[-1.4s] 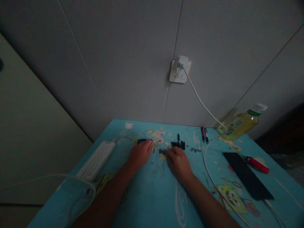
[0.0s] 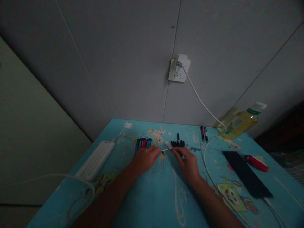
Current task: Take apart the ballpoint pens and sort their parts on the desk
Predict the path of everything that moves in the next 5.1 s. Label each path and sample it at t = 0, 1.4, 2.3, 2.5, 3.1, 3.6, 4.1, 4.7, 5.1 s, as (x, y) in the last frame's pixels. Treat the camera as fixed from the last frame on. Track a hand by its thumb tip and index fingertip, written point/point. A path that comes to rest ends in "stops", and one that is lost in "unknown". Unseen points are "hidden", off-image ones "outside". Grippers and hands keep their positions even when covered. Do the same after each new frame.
right hand: (175, 152)/(172, 150) (175, 152)/(172, 151) (182, 149)/(180, 146) (182, 150)/(181, 147) (182, 151)/(180, 149) (182, 150)/(182, 149) (182, 149)/(183, 149) (183, 149)/(183, 151) (186, 149)/(184, 150)

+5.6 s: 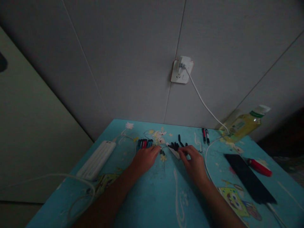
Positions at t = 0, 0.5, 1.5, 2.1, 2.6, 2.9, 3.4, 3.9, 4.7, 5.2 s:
black pen grip section: (173, 148) (174, 147) (172, 150) (166, 157) (166, 159) (167, 160) (169, 159) (168, 154) stops
left hand: (158, 152)/(159, 150) (157, 151)/(159, 149) (159, 155)/(162, 152) (165, 161)/(164, 155) (166, 164)/(165, 158) (165, 164)/(164, 160) (165, 162)/(166, 159) (163, 157)/(166, 153) (163, 157)/(163, 157) (165, 159)/(164, 156)
right hand: (181, 151)/(179, 152) (182, 151)/(179, 151) (181, 151)/(178, 151) (173, 158)/(171, 157) (170, 161)/(168, 161) (170, 162)/(169, 163) (186, 149)/(186, 146) (191, 147)/(189, 145) (177, 153)/(175, 152) (175, 155)/(173, 154)

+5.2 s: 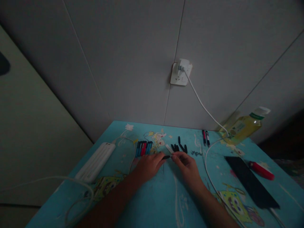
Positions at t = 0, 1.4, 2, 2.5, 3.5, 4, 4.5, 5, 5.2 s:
red pen barrel: hidden hidden hidden hidden (164, 156) (160, 149) (161, 155) (164, 156) (164, 155)
black pen grip section: (166, 157) (166, 161) (166, 161) (168, 160) (170, 157) (166, 159) (162, 167) (163, 178) (163, 177)
small metal pen tip: (171, 156) (173, 161) hidden hidden hidden hidden hidden (162, 184) (163, 184)
left hand: (165, 161)/(164, 158) (164, 163)/(164, 160) (161, 161)/(167, 156) (161, 160)/(167, 156) (163, 158)/(164, 154) (156, 149)/(157, 138) (163, 153)/(160, 141) (166, 159)/(163, 142) (168, 162)/(164, 143)
right hand: (174, 157)/(173, 156) (171, 164)/(170, 160) (174, 162)/(176, 173) (173, 162)/(173, 171) (176, 159)/(174, 160) (169, 163)/(170, 174) (162, 173)/(164, 183) (163, 169)/(162, 178) (164, 168)/(162, 175)

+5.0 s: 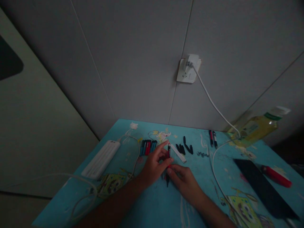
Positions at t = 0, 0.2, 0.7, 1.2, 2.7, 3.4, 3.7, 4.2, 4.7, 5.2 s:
red pen barrel: (169, 156) (169, 155) (169, 157) (168, 152) hidden hidden hidden hidden (211, 137) (211, 137)
black pen grip section: (168, 179) (168, 178) (166, 177) hidden hidden hidden hidden hidden (214, 144) (214, 144)
left hand: (171, 159)/(168, 142) (173, 162)/(170, 143) (173, 162)/(172, 147) (171, 159)/(164, 139) (170, 158)/(174, 158) (170, 158)/(173, 158) (169, 157)/(173, 158) (166, 154)/(170, 154) (155, 149)/(156, 148) (156, 150)/(155, 148)
right hand: (169, 169)/(166, 178) (169, 169)/(167, 176) (168, 169)/(165, 176) (172, 166)/(169, 170) (215, 139)/(214, 139) (213, 139)/(215, 139) (210, 139)/(213, 138) (205, 138)/(202, 132) (183, 159)/(182, 160) (184, 160)/(183, 161)

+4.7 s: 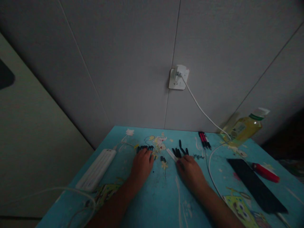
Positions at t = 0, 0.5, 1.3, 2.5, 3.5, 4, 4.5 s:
left hand: (152, 155)/(152, 154) (152, 156)/(152, 153) (151, 159)/(151, 160) (146, 144)/(147, 143) (141, 142)/(132, 137) (142, 142)/(135, 137) (145, 143)/(138, 139)
right hand: (180, 163)/(178, 164) (180, 163)/(180, 165) (182, 161)/(180, 162) (157, 139)/(157, 139) (158, 144)/(157, 146) (171, 134)/(168, 132) (167, 135)/(166, 136)

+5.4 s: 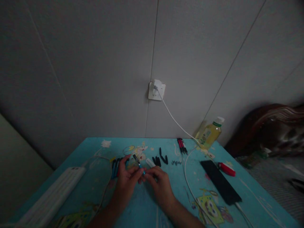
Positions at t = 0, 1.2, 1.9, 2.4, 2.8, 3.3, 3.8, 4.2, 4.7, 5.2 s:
blue pen barrel: (139, 165) (143, 173) (145, 175) (144, 177) (125, 157) hidden hidden hidden hidden hidden
white ink refill: hidden hidden hidden hidden (150, 166) (150, 166) (152, 167) (148, 175) (149, 172) (147, 176)
left hand: (143, 169)/(131, 156) (145, 174)/(141, 174) (148, 176)/(150, 172) (149, 179)/(149, 175) (127, 160)/(128, 155) (132, 163)/(135, 164) (140, 171)/(143, 165) (141, 174)/(142, 174) (141, 175)/(140, 176) (140, 178)/(140, 178)
right hand: (146, 175)/(144, 178) (160, 163)/(159, 161) (161, 166)/(160, 164) (155, 174)/(151, 172) (156, 172)/(155, 171) (158, 171)/(157, 175) (161, 171)/(158, 173) (158, 173)/(156, 175) (161, 170)/(159, 172) (155, 175)/(152, 177)

